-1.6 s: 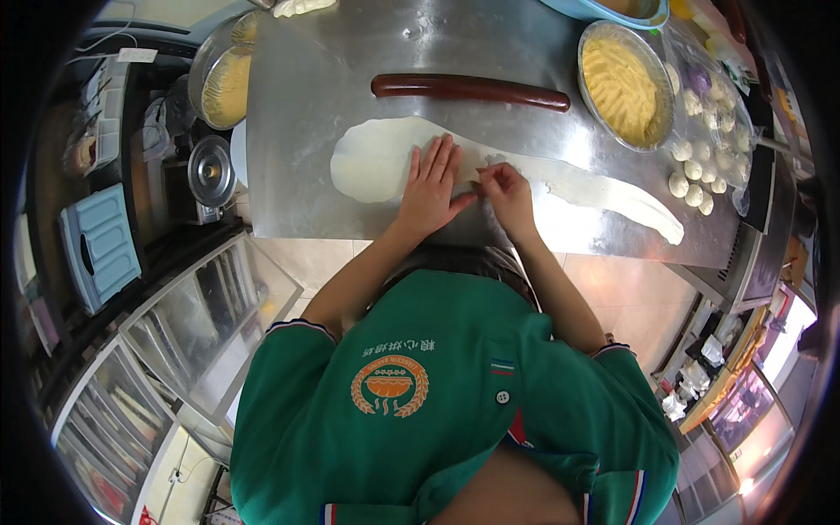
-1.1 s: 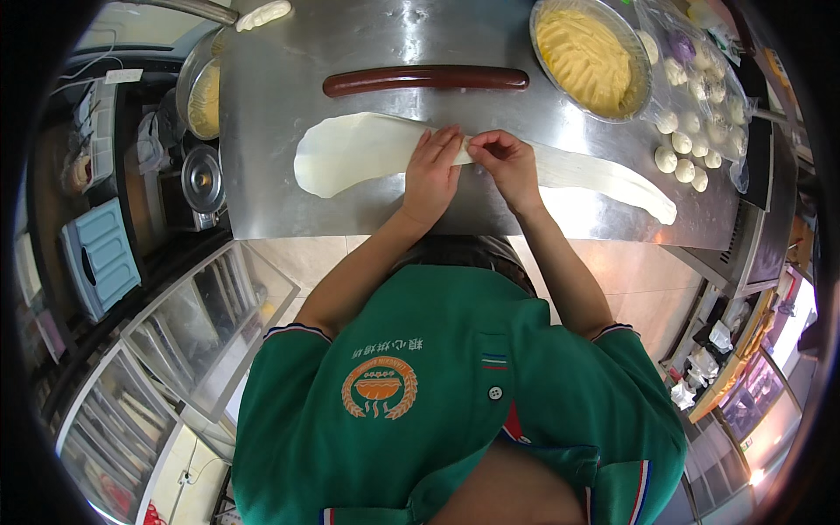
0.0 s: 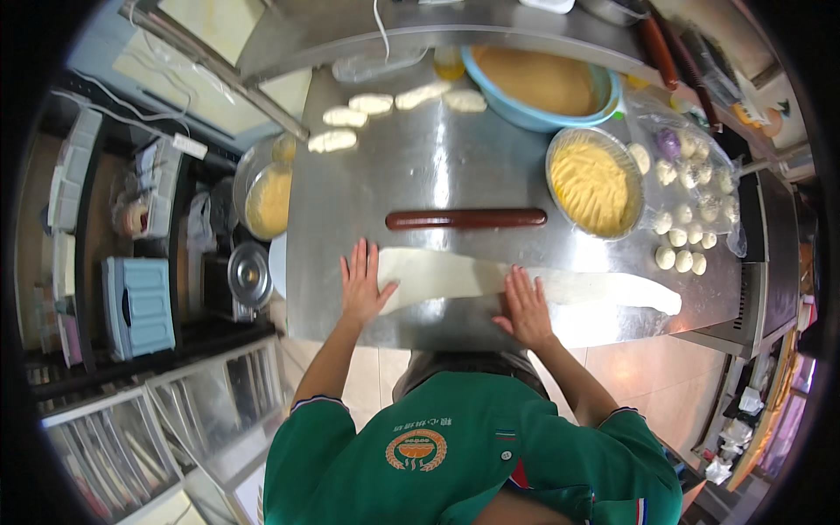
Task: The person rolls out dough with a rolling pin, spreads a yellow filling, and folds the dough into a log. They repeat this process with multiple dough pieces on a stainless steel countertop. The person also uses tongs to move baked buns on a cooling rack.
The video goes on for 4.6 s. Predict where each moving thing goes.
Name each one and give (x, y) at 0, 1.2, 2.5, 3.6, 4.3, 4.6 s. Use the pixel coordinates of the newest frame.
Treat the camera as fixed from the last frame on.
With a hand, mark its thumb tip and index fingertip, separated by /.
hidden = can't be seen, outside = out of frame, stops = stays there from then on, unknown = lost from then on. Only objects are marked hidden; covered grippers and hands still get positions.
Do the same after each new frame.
left hand: (394, 281)/(371, 246) (494, 80)/(494, 32) (726, 413)/(730, 412) (744, 364)/(742, 357) (732, 401)/(726, 396) (724, 375)/(723, 369)
right hand: (494, 320)/(511, 274) (564, 418)/(579, 415) (685, 436)/(689, 436) (777, 361)/(779, 360) (780, 370)/(784, 370) (782, 370)/(781, 372)

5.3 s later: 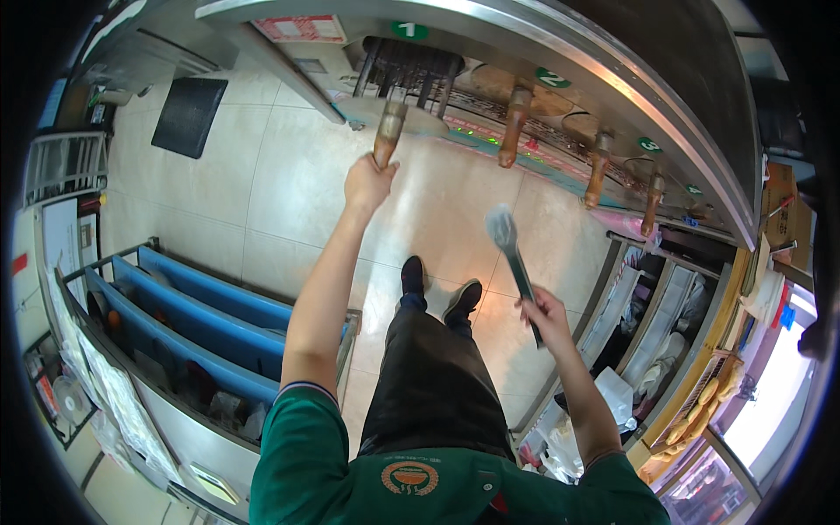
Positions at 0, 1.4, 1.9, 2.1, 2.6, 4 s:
metal tongs: (517, 269) (451, 168) (434, 134) (430, 153) (456, 130) (571, 284)
wire oven rack with wooden handle: (400, 92) (375, 227) (372, 218) (374, 200) (386, 144) (391, 86)
wire oven rack with wooden handle: (514, 121) (514, 121) (514, 121) (514, 121) (514, 121) (500, 148)
oval sesame bun: hidden (383, 182) (379, 182) (385, 150) (410, 71) hidden
oval sesame bun: hidden (423, 85) (407, 86) (422, 63) hidden hidden
left hand: (396, 165)/(382, 171) (357, 366)/(351, 366) (356, 360)/(347, 368) (360, 334)/(351, 335) (375, 244)/(363, 248) (472, 232)/(455, 241)
right hand: (522, 304)/(521, 284) (468, 195)/(459, 194) (445, 179)/(468, 150) (444, 203)/(464, 173) (460, 187)/(478, 164) (565, 307)/(560, 294)

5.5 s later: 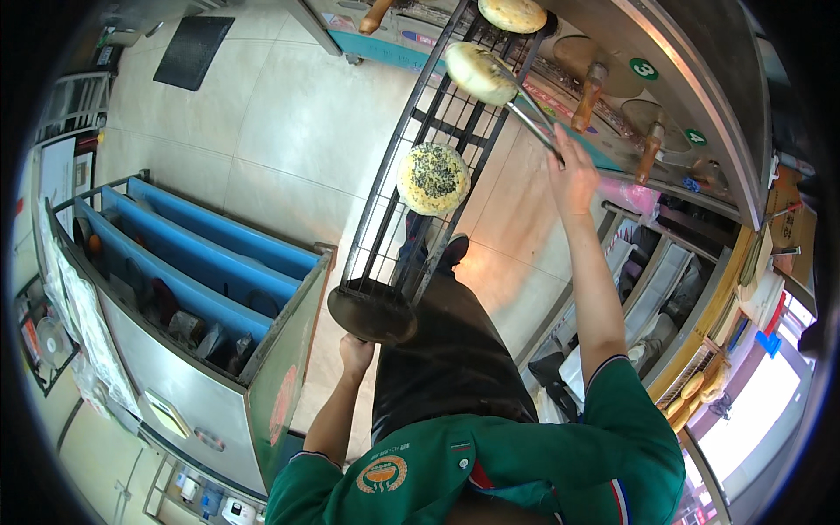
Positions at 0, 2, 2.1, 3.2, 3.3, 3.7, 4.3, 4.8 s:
metal tongs: (528, 115) (530, 237) (527, 243) (571, 286) (597, 260) (565, 201) (591, 244) (583, 176)
wire oven rack with wooden handle: (427, 177) (477, 50) (479, 47) (486, 35) stops
wire oven rack with wooden handle: (589, 96) (589, 96) (589, 96) (587, 99) (572, 124) (524, 173) (500, 196) (485, 208)
round sesame bun: (433, 179) (493, 21) (492, 20) hidden hidden hidden hidden hidden
round sesame bun: hidden hidden hidden hidden (591, 56) (564, 123) (506, 174) (485, 199)
round sesame bun: hidden hidden hidden hidden hidden (591, 56) (558, 99) (554, 130)
round golden bun: hidden hidden hidden hidden hidden hidden (598, 55) (580, 63)
left hand: (375, 332)/(370, 335) (464, 120)/(443, 133) (469, 105)/(448, 118) (551, 149)/(537, 160) (530, 202)/(514, 213) (480, 293)/(469, 297) (457, 322)/(448, 325) (441, 339)/(431, 342)
right hand: (547, 154)/(550, 127) (535, 277)/(535, 264) (527, 285)/(529, 271) (566, 314)/(569, 301) (595, 289)/(591, 278) (579, 230)/(567, 229) (600, 269)/(600, 254) (592, 204)/(599, 187)

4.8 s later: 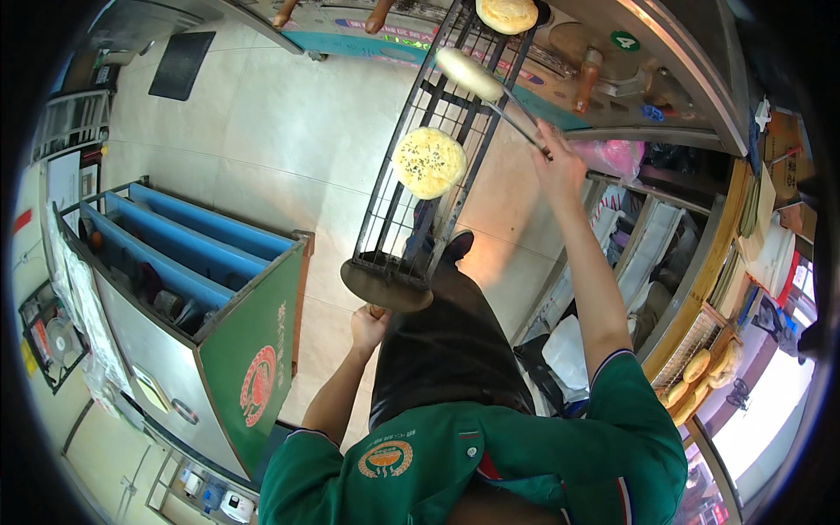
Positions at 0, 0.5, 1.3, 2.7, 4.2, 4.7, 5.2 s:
metal tongs: (512, 115) (539, 136) (579, 172) (556, 262) (586, 152) (601, 179) (600, 111)
wire oven rack with wooden handle: (427, 171) (429, 176) (451, 117) (492, 28) stops
wire oven rack with wooden handle: (587, 80) (587, 80) (587, 80) (597, 70) (523, 183) (519, 181) (506, 189)
round sesame bun: (429, 163) (418, 197) (455, 87) hidden hidden hidden hidden
round sesame bun: (469, 74) (455, 123) (484, 35) hidden hidden hidden hidden
round golden bun: (507, 13) (500, 33) hidden hidden hidden hidden hidden
round purple bun: hidden hidden hidden hidden (505, 171) (502, 175) (471, 216)
round sesame bun: hidden hidden hidden hidden (565, 91) (554, 113) (506, 149)
round golden bun: hidden hidden hidden hidden hidden (578, 37) (585, 57)
left hand: (391, 309)/(382, 313) (382, 327)/(374, 335) (425, 242)/(411, 253) (561, 103)/(549, 110) (474, 311)/(463, 316) (468, 317)/(457, 324) (445, 342)/(444, 344)
right hand: (528, 145)/(534, 125) (558, 163)/(546, 160) (582, 220)/(593, 205) (553, 295)/(560, 285) (596, 177)/(584, 174) (613, 211)/(619, 191) (602, 132)/(597, 122)

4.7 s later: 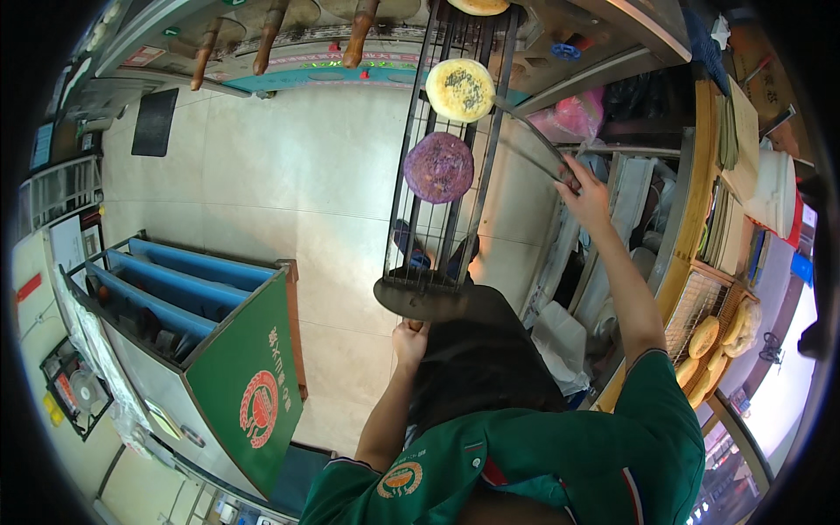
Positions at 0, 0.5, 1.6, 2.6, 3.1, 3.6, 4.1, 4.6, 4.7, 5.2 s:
metal tongs: (532, 144) (506, 71) (641, 203) (693, 286) (688, 312) (688, 312) (688, 312) hidden hidden hidden
wire oven rack with wooden handle: (440, 171) (432, 182) (490, 60) (474, 40) (474, 40) (474, 40) (474, 40) hidden hidden hidden
round purple bun: (438, 168) (418, 217) hidden hidden hidden hidden hidden hidden hidden hidden
round sesame bun: (461, 89) (440, 141) hidden hidden hidden hidden hidden hidden hidden hidden
left hand: (428, 320)/(419, 328) (410, 348)/(411, 350) (436, 132)/(422, 141) (384, 96)/(367, 98) (306, 209)/(300, 208) (237, 248)/(240, 252) (220, 226)/(224, 232) (205, 239)/(211, 243) (201, 244)/(205, 246) (218, 271)/(225, 278)
right hand: (557, 177)/(558, 153) (515, 93)/(511, 85) (637, 240)/(662, 236) (668, 298)/(684, 311) (677, 142)/(695, 137) (205, 252)/(198, 239) (185, 203)/(185, 188) (177, 165)/(175, 157) (158, 173)/(154, 168) (115, 183)/(113, 184)

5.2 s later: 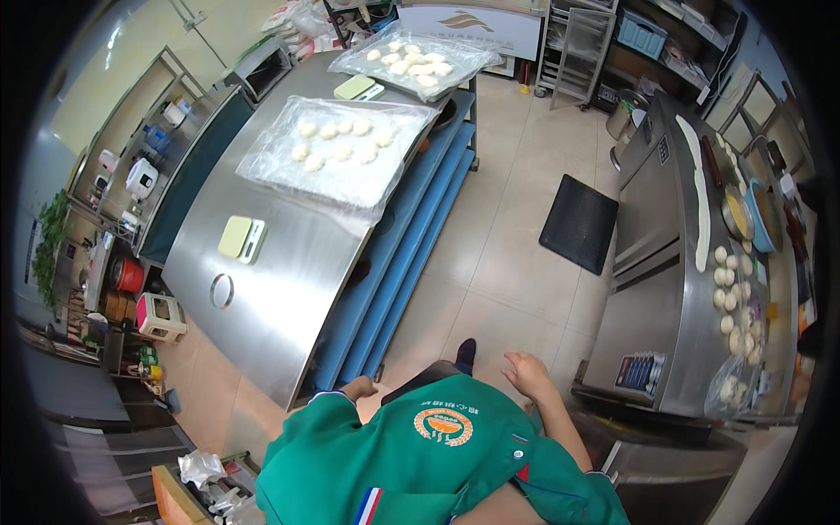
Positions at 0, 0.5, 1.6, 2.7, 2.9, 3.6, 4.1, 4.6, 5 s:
left hand: (377, 392)/(369, 390) (469, 253)/(462, 255) (623, 114)/(622, 112) (750, 152)/(762, 149) (692, 140)/(706, 144) (674, 124)/(683, 124) (677, 147)/(691, 149) (677, 144)/(691, 142) (680, 141)/(689, 136)
right hand: (504, 372)/(507, 357) (580, 264)/(582, 255) (698, 171)/(701, 173) (718, 202)/(714, 213) (717, 199)/(716, 209) (672, 125)/(688, 134) (711, 179)/(720, 185) (709, 190)/(712, 195) (686, 256)/(698, 265)

